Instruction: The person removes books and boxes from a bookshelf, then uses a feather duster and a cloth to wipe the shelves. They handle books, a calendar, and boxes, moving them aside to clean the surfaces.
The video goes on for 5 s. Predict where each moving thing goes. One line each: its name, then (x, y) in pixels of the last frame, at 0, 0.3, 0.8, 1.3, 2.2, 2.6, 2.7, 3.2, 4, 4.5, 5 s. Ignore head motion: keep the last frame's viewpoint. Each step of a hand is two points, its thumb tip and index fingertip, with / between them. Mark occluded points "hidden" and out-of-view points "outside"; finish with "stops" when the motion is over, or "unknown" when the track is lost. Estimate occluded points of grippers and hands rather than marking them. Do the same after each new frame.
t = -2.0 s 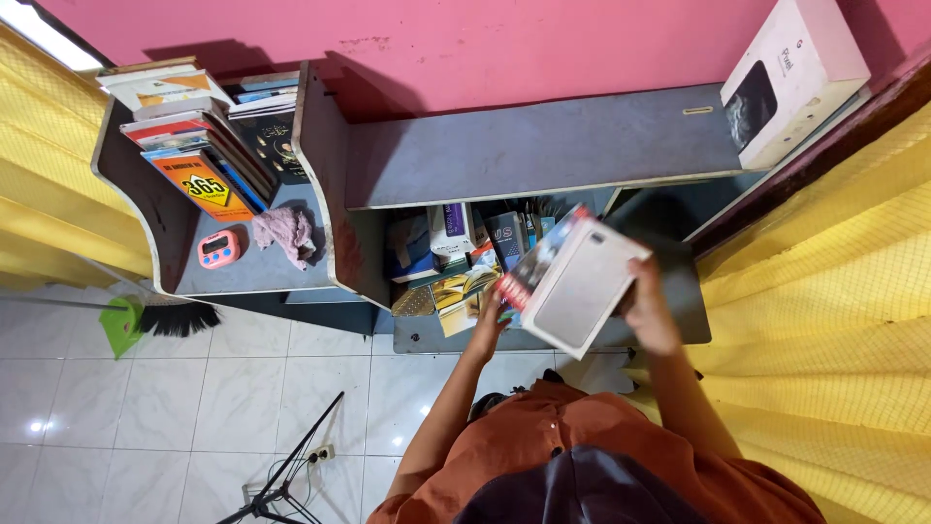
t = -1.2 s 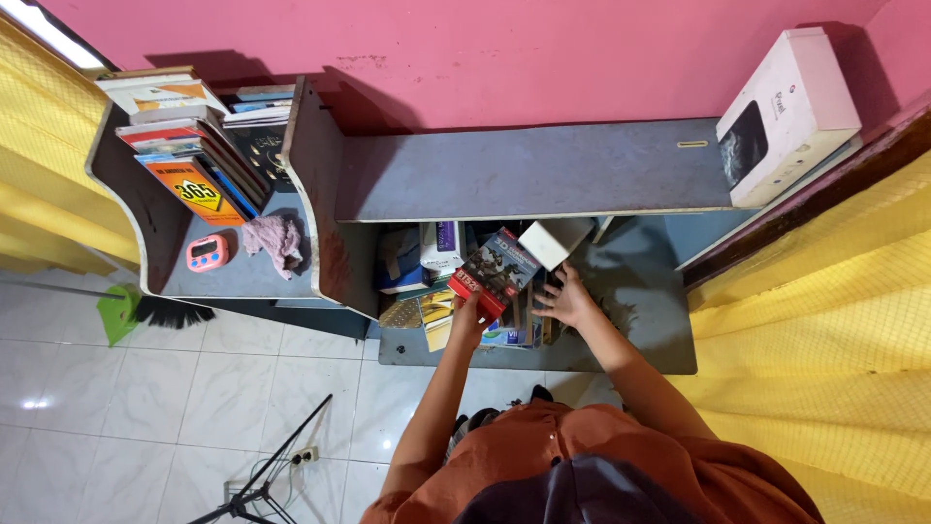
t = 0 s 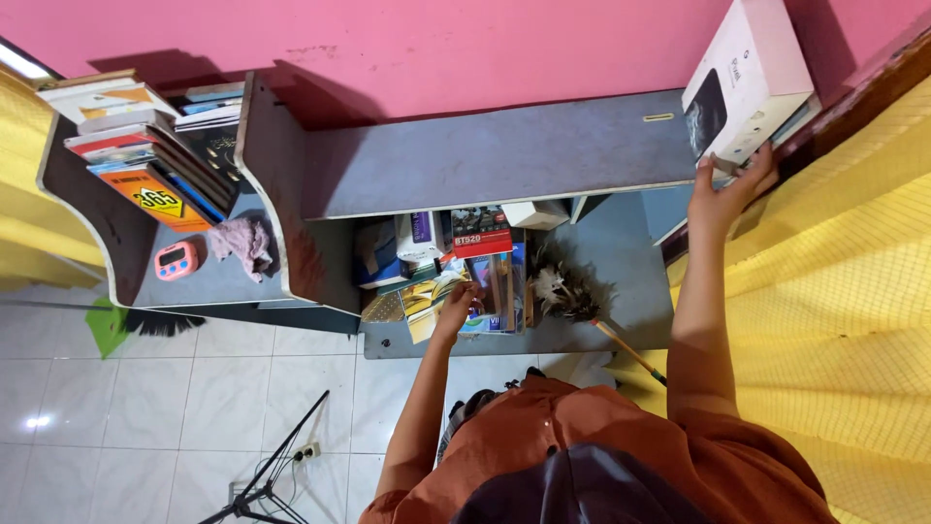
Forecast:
white Pixel box: (745, 84) (744, 97) (568, 266) (485, 235) (464, 201) stops
stack of books with orange 365 cover: (143, 157) (143, 157) (143, 157) (143, 157) (143, 157) (143, 157) (143, 157) (143, 157) (120, 136) (122, 141) (114, 161)
left hand: (475, 284)/(480, 285) (472, 297)/(478, 297) (470, 308)/(476, 308) (440, 329)/(447, 327) (303, 307)/(309, 295) (196, 288)/(198, 276) (174, 289)/(178, 277) (134, 308)/(137, 296) (145, 250)/(127, 232) (163, 201)/(125, 179) (163, 216)/(133, 201)
right hand: (705, 158)/(770, 137) (701, 161)/(751, 149) (612, 284)/(603, 266) (524, 223)/(524, 220) (459, 292)/(456, 275) (296, 268)/(287, 244) (230, 245)/(218, 213) (134, 113)/(127, 34) (141, 153)/(96, 37) (154, 187)/(104, 69) (136, 198)/(113, 104)

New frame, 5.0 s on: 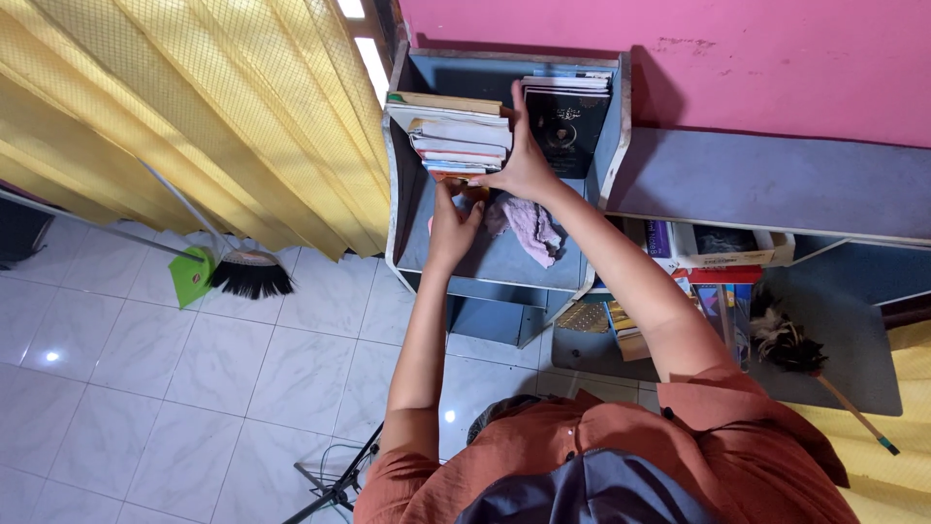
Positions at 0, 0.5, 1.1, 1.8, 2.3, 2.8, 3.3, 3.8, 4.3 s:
stack of books with orange 365 cover: (455, 141) (456, 144) (634, 177) (863, 390) (833, 311) (812, 311) stops
stack of books with black cover: (564, 127) (564, 127) (564, 127) (564, 127) (564, 127) (564, 127) (564, 127) (538, 108) (565, 120)
left hand: (482, 204)/(459, 184) (469, 213)/(452, 188) (485, 232)/(471, 214) (724, 301)/(724, 284) (693, 312)/(686, 297) (659, 312)/(651, 301) (561, 196)/(547, 174) (531, 116)/(504, 93) (553, 128)/(534, 100)
right hand: (469, 182)/(513, 89) (469, 180)/(498, 114) (648, 255)/(668, 210) outside/(914, 392) (887, 317)/(856, 307) (850, 332)/(829, 328) (814, 341)/(807, 333) (807, 408)/(811, 406) (776, 389)/(783, 383)

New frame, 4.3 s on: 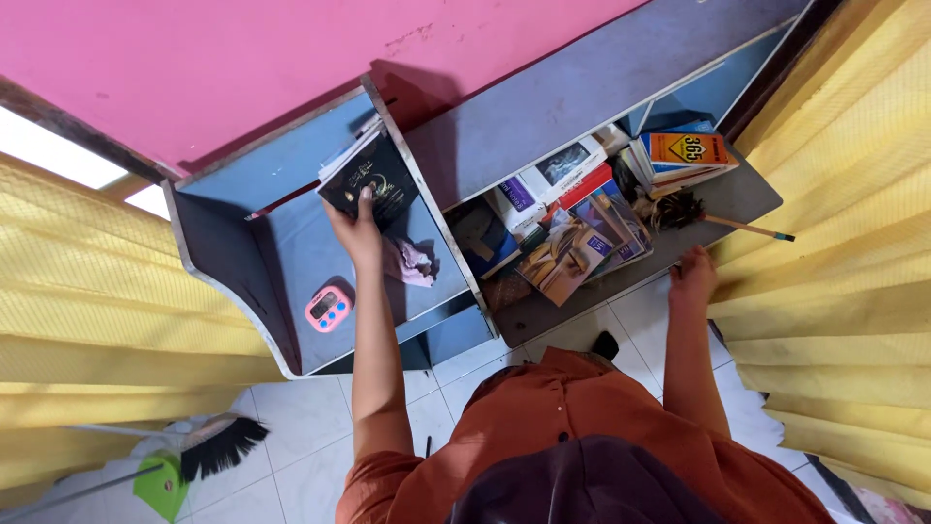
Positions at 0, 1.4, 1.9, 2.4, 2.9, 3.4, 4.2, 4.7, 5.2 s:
stack of books with black cover: (370, 178) (717, 170) (665, 146) (669, 156) stops
pale pink cloth: (409, 262) (409, 262) (409, 262) (409, 262) (415, 310) (543, 291) (482, 252) stops
left hand: (366, 189)/(333, 178) (658, 227)/(642, 209) (569, 296)/(557, 288) (449, 301)/(422, 295) (452, 316)/(448, 309) (540, 365)/(529, 340) (498, 352)/(491, 333) (535, 346)/(529, 330) (607, 325)/(595, 311)
right hand: (697, 250)/(698, 241) (737, 178)/(730, 173) (667, 162)/(696, 152) (686, 185)/(700, 173) (598, 304)/(591, 295) (536, 295)/(531, 300) (639, 235)/(627, 220) (711, 247)/(714, 235) (743, 241)/(750, 205)

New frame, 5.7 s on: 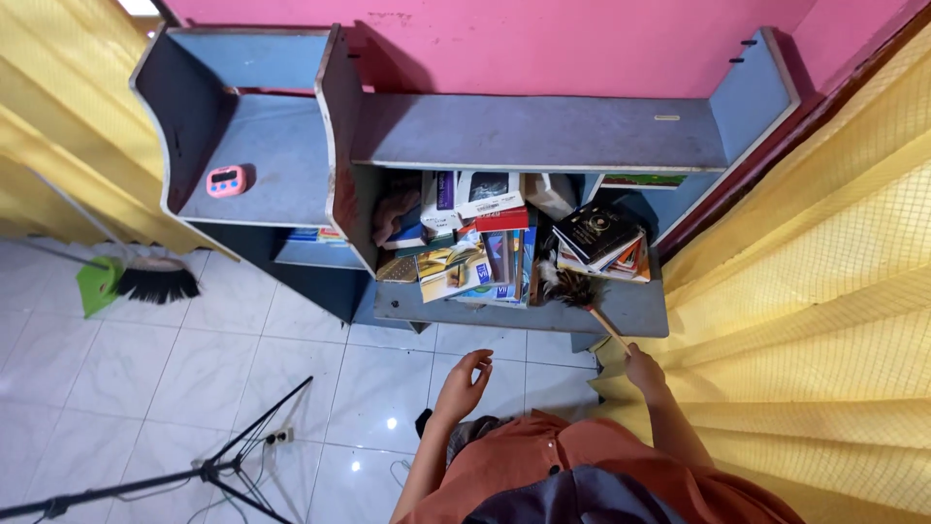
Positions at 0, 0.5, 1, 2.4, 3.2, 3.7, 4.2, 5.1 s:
pale pink cloth: (393, 214) (393, 214) (393, 214) (393, 214) (405, 206) (295, 119) (308, 150) (307, 151)
feather duster: (570, 287) (567, 287) (567, 283) (596, 148) (585, 174) (535, 156) (469, 168) (483, 176)
left hand: (490, 368)/(490, 352) (490, 376)/(494, 361) (455, 375)/(460, 359) (401, 245)/(400, 213) (434, 223)/(414, 193) (343, 160)/(304, 136) (358, 161)/(342, 167) (344, 152)/(342, 165)
right hand: (621, 355)/(628, 349) (614, 348)/(618, 350) (624, 346)/(628, 349) (633, 290)/(639, 266) (691, 325)/(690, 302) (656, 306)/(654, 283) (603, 304)/(597, 290) (607, 305)/(604, 280)

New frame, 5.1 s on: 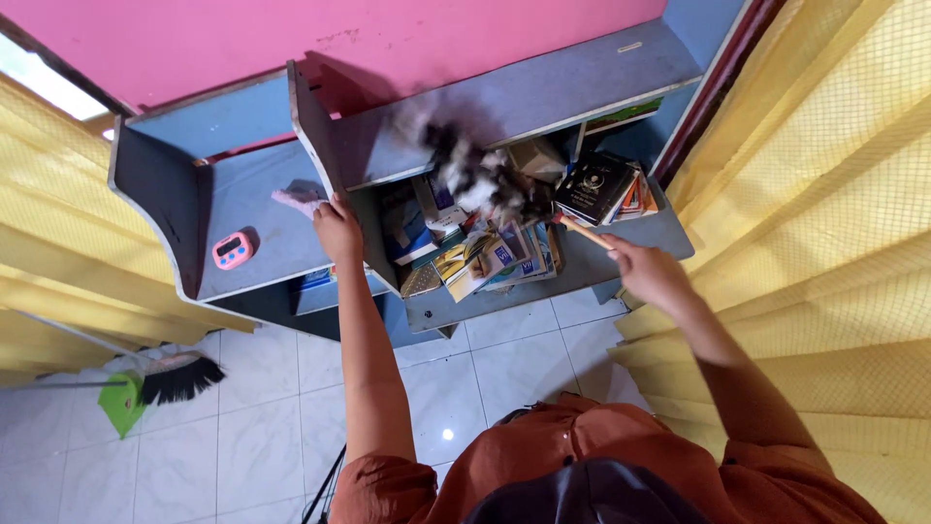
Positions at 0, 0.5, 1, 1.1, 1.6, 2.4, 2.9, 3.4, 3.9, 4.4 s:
pale pink cloth: (298, 201) (295, 196) (301, 191) (303, 193) (301, 191) (378, 399) (277, 492) (261, 356) (262, 316) (222, 328)
feather duster: (477, 172) (788, 18) (667, 62) (683, 52) (713, 37) (469, 193) (297, 217) (289, 189) (273, 193) (228, 238)
pink digital timer: (231, 250) (231, 250) (231, 250) (231, 250) (231, 250) (231, 250) (231, 250) (231, 250) (230, 258) (193, 275)
left hand: (334, 191)/(334, 205) (332, 190)/(333, 205) (337, 186)/(338, 201) (338, 186)/(337, 201) (336, 183)/(336, 198) (368, 393)/(366, 399) (280, 492)/(278, 496) (228, 313)/(215, 312) (265, 270)/(211, 247) (227, 286)/(177, 260)
right hand: (629, 255)/(619, 234) (779, 169)/(783, 146) (753, 180)/(756, 164) (760, 179)/(763, 164) (745, 200)/(746, 180) (600, 298)/(591, 285) (462, 316)/(450, 305) (458, 291)/(449, 279) (420, 297)/(400, 290) (343, 326)/(334, 304)

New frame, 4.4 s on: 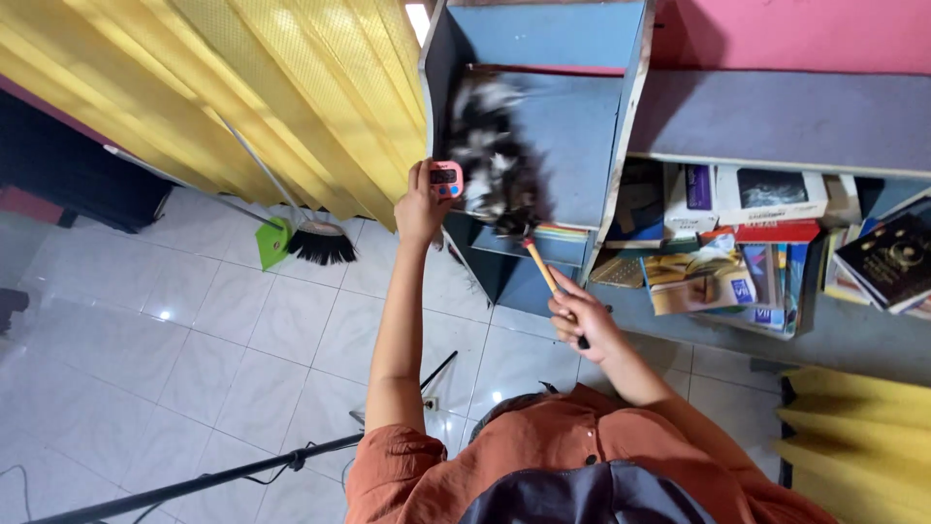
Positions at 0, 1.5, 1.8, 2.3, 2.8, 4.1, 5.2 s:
pale pink cloth: (438, 237) (446, 243) (527, 232) (694, 163) (673, 172) (444, 352) (438, 382)
feather duster: (492, 157) (522, 119) (759, 88) outside outside (505, 130) (449, 261)
pink digital timer: (445, 180) (449, 182) (556, 166) (744, 102) (709, 93) (708, 111) (708, 111)
left hand: (455, 200)/(429, 158) (465, 201)/(433, 159) (566, 194)/(542, 133) (744, 136)/(743, 74) (723, 118)/(691, 67) (436, 309)/(418, 295) (426, 331)/(405, 315)
right hand: (566, 291)/(557, 263) (601, 301)/(596, 268) (751, 314)/(762, 269) outside outside (549, 282)/(529, 279) (572, 370)/(570, 363)

